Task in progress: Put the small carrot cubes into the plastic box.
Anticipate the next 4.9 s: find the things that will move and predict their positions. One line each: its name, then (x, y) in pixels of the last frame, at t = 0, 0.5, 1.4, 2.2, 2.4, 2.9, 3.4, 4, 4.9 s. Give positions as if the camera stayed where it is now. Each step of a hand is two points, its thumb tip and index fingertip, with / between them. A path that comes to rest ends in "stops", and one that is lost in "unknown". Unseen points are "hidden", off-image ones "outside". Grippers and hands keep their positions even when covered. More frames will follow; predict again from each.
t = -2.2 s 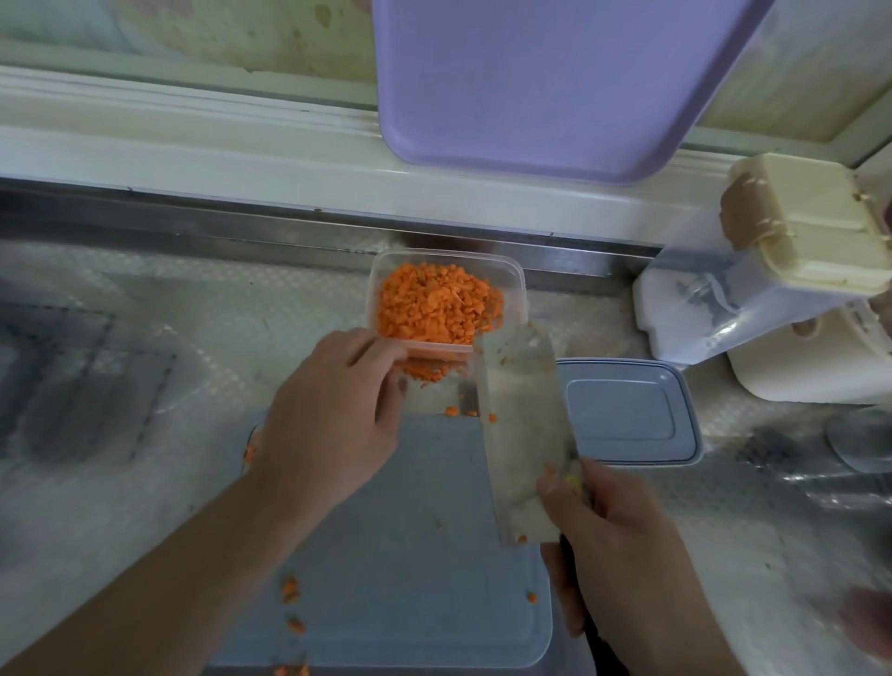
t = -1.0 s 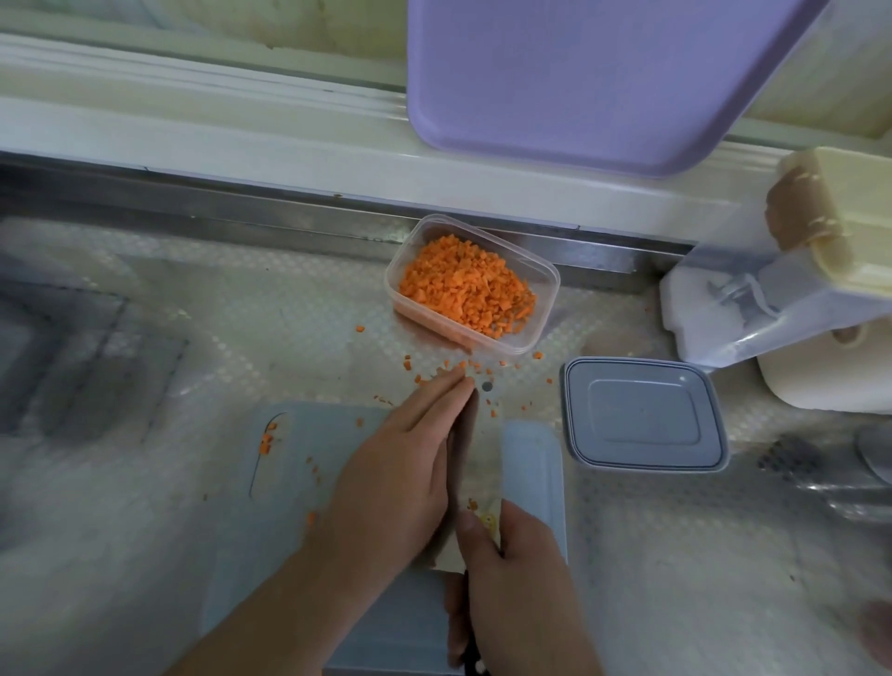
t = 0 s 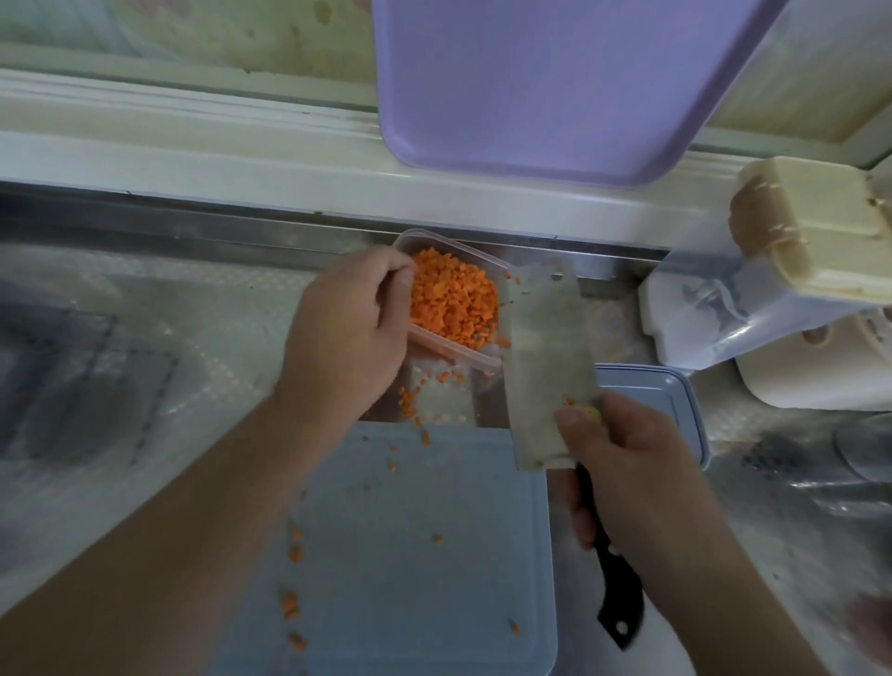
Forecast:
black-handled cleaver: (552, 383) (554, 496) (496, 393) (499, 311) (488, 353) (508, 517) (507, 492) (501, 510) (401, 551)
left hand: (401, 271)/(411, 279) (431, 406)/(442, 392) (486, 299)/(498, 248) (423, 294)/(421, 312) (353, 327)/(369, 319) (354, 436)/(363, 394) (365, 441)/(383, 404) (402, 437)/(418, 410) (294, 506)/(305, 467)
right hand: (568, 412)/(562, 453) (568, 538)/(556, 566) (512, 422)/(496, 437) (530, 354)/(499, 358) (517, 406)/(504, 423) (537, 552)/(542, 594) (533, 520)/(521, 548) (532, 541)/(529, 587) (438, 600)/(445, 648)

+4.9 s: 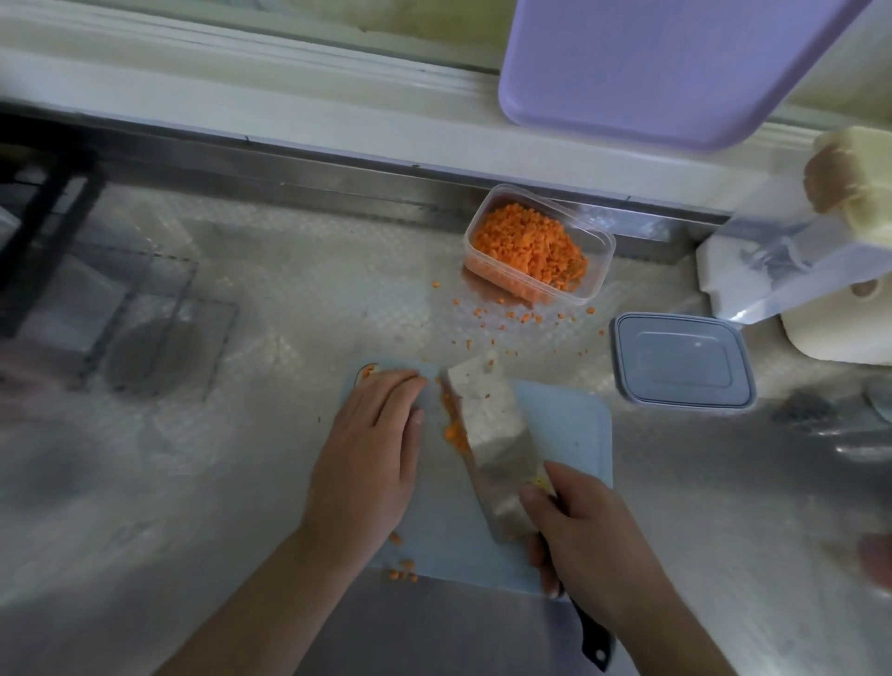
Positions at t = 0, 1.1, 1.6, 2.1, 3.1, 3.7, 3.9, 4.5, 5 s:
black-handled cleaver: (500, 453) (491, 406) (575, 289) (578, 295) (600, 269) (608, 287) (608, 295) (625, 299) (519, 458)
left hand: (412, 412)/(415, 384) (478, 363)/(466, 293) (544, 226)/(543, 198) (531, 233)/(514, 230) (544, 296)/(602, 200) (532, 283)/(544, 252) (545, 251)/(544, 260) (519, 324)/(523, 321) (508, 331)/(502, 340)
right hand: (534, 492)/(543, 526) (493, 454)/(475, 485) (599, 301)/(587, 324) (612, 306)/(594, 325) (635, 282)/(627, 308) (655, 310)/(658, 338) (654, 318)/(654, 345) (668, 320)/(652, 347) (592, 477)/(609, 468)

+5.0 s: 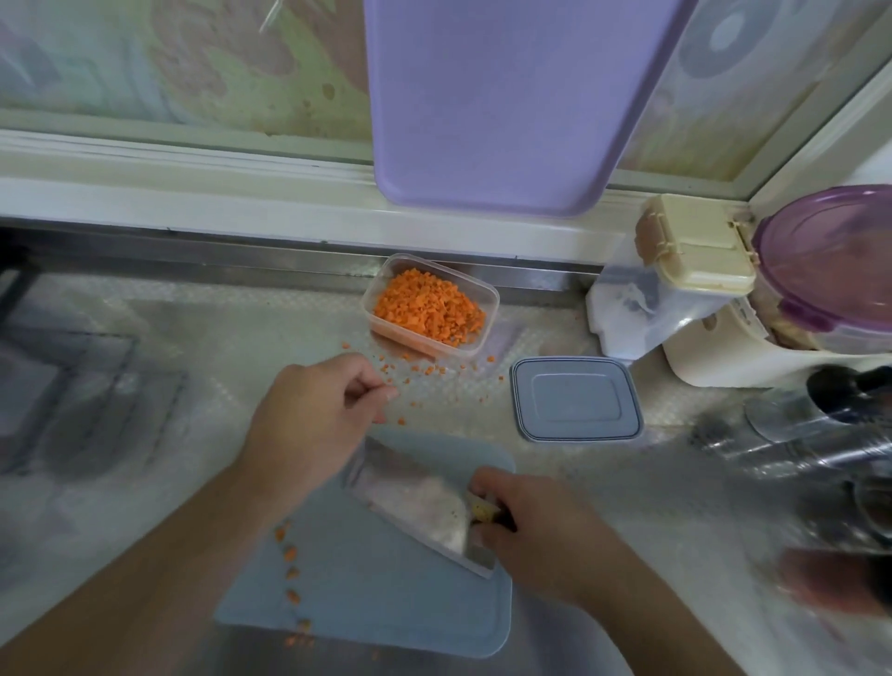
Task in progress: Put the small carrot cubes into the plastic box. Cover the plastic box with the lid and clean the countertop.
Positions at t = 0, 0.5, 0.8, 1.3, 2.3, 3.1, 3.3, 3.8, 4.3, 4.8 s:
clear plastic box of diced carrots: (429, 308) (429, 308) (429, 308) (429, 308) (421, 332) (431, 529) (417, 596) (420, 589) (421, 582) (509, 619)
gray-blue box lid: (576, 399) (576, 399) (572, 398) (486, 257) (428, 297) (433, 493) (418, 571) (419, 577) (420, 566) (511, 608)
black-handled cleaver: (425, 506) (472, 529) stops
left hand: (389, 387)/(382, 396) (467, 410)/(482, 387) (529, 400)/(525, 381) (392, 259)/(409, 234) (362, 295)/(369, 289) (355, 452)/(341, 477) (331, 529)/(316, 560) (357, 460)/(351, 486) (356, 453)/(358, 490) (441, 466)/(438, 504)
right hand: (477, 519)/(491, 508) (600, 442)/(609, 414) (610, 415)/(625, 398) (564, 294)/(547, 260) (489, 341)/(484, 333) (517, 470)/(531, 508) (507, 543)/(517, 577) (493, 470)/(491, 503) (493, 471)/(480, 497) (586, 501)/(569, 534)

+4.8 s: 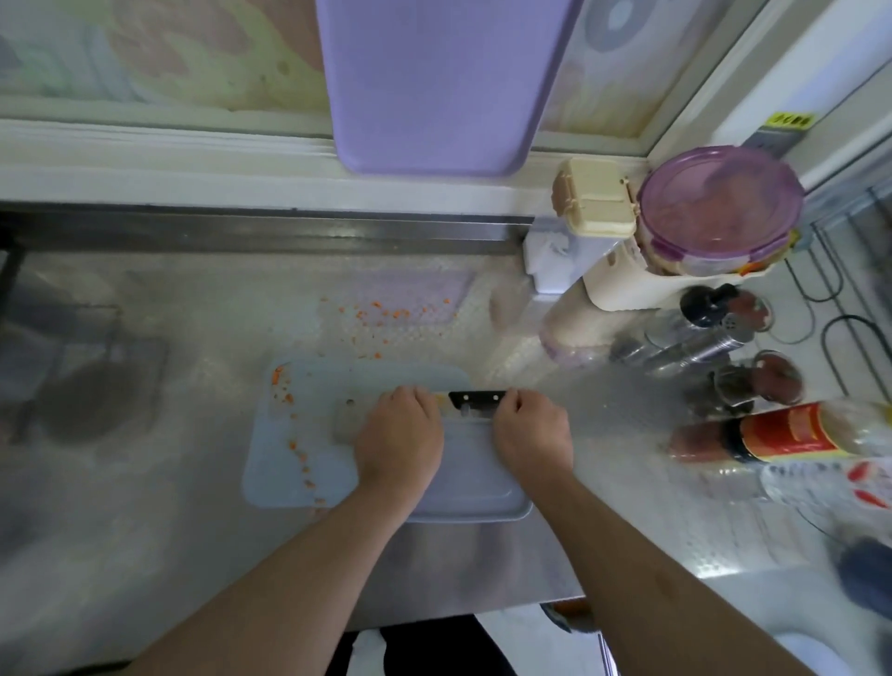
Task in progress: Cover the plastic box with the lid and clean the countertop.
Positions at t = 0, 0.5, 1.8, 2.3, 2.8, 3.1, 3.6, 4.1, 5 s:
clear plastic box of diced carrots: (467, 477) (545, 499) (538, 487) (536, 473) (548, 480) (540, 478) (580, 363) stops
gray-blue box lid: (467, 467) (544, 492) (539, 479) (538, 464) (548, 470) (541, 470) (587, 344) (593, 354) (593, 354)
black-handled cleaver: (443, 407) (443, 407) (443, 407) (443, 407) (443, 407) (443, 407) (443, 407) (417, 422) (418, 388)
left hand: (412, 381)/(412, 410) (513, 401)/(508, 424) (516, 430)/(501, 450) (546, 470)/(519, 427) (565, 481)/(526, 408) (531, 523)/(528, 416) (507, 394)/(517, 346) (482, 425)/(493, 397) (366, 423)/(366, 360)
right hand: (518, 395)/(507, 419) (562, 400)/(552, 423) (561, 446)/(573, 447) (559, 448)/(553, 444) (554, 513)/(561, 415) (564, 524)/(556, 423) (589, 397)/(625, 321) (493, 413)/(497, 400) (503, 408)/(499, 404)

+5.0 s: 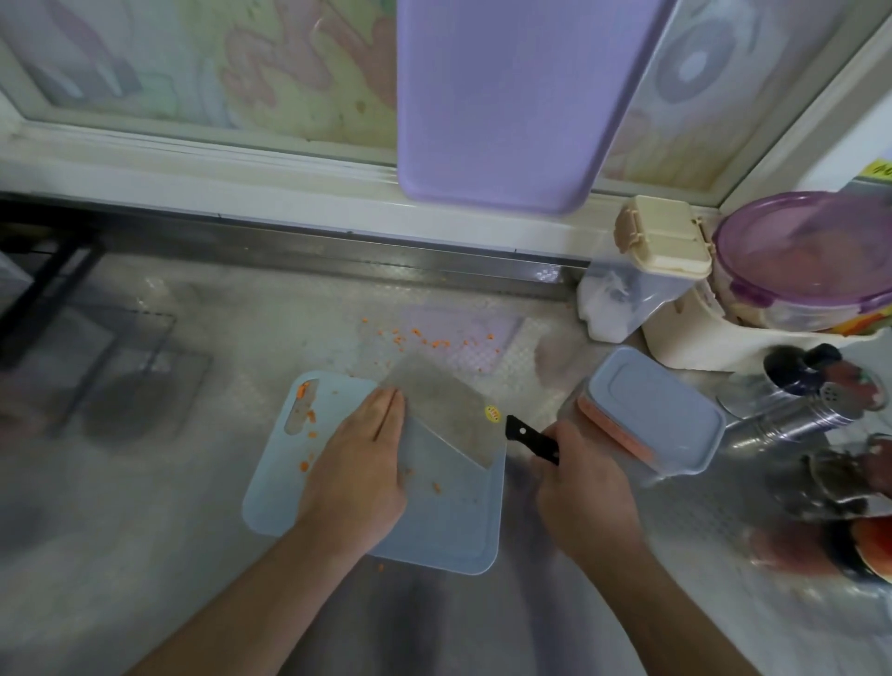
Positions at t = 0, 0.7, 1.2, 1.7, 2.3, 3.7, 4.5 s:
black-handled cleaver: (449, 411) (438, 421) (440, 450) (452, 452) (450, 462) (487, 453) (550, 454)
left hand: (386, 452)/(396, 381) (436, 429)/(456, 399) (399, 412)/(409, 404) (422, 410)/(415, 397) (418, 403)/(396, 400) (376, 396)/(383, 395) (342, 437)/(351, 423)
right hand: (544, 455)/(541, 450) (483, 486)/(460, 532) (497, 500)/(474, 547) (513, 501)/(494, 552) (515, 508)/(502, 557) (554, 523)/(561, 573) (584, 519)/(619, 525)

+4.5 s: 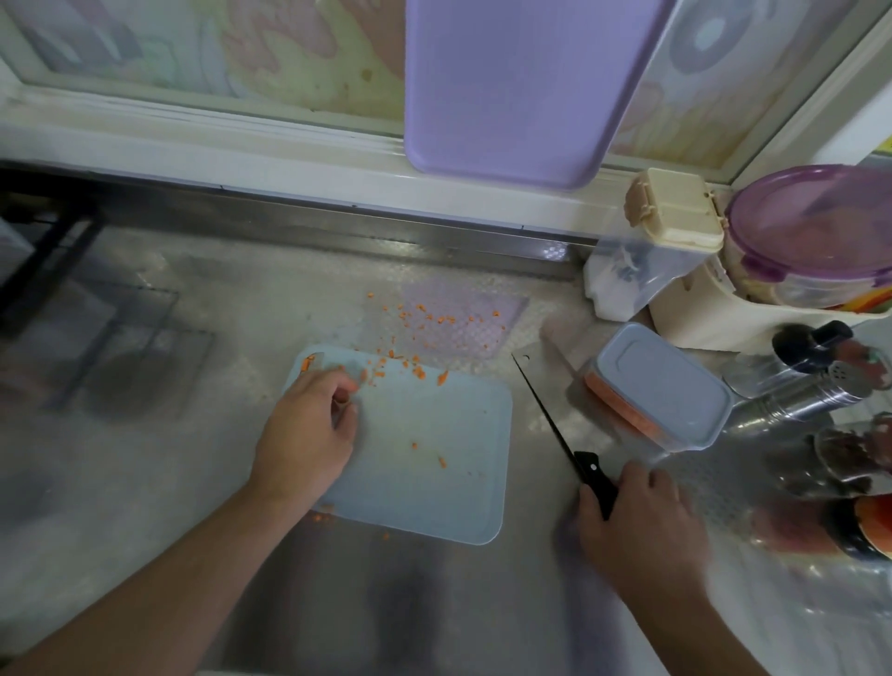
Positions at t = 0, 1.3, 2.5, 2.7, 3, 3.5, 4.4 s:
light blue cutting board: (397, 443) (340, 403) (350, 418) (338, 426) (323, 426) (318, 434) (286, 420)
left hand: (347, 409)/(355, 395) (270, 361)/(271, 366) (262, 384)/(260, 390) (252, 392)/(249, 399) (236, 387)/(233, 392) (226, 396)/(221, 399) (193, 385)/(191, 386)
right hand: (588, 492)/(623, 498) (339, 393)/(339, 348) (309, 378)/(331, 341) (372, 351)/(383, 343) (415, 345)/(410, 346) (410, 350)/(415, 342) (379, 364)/(370, 352)

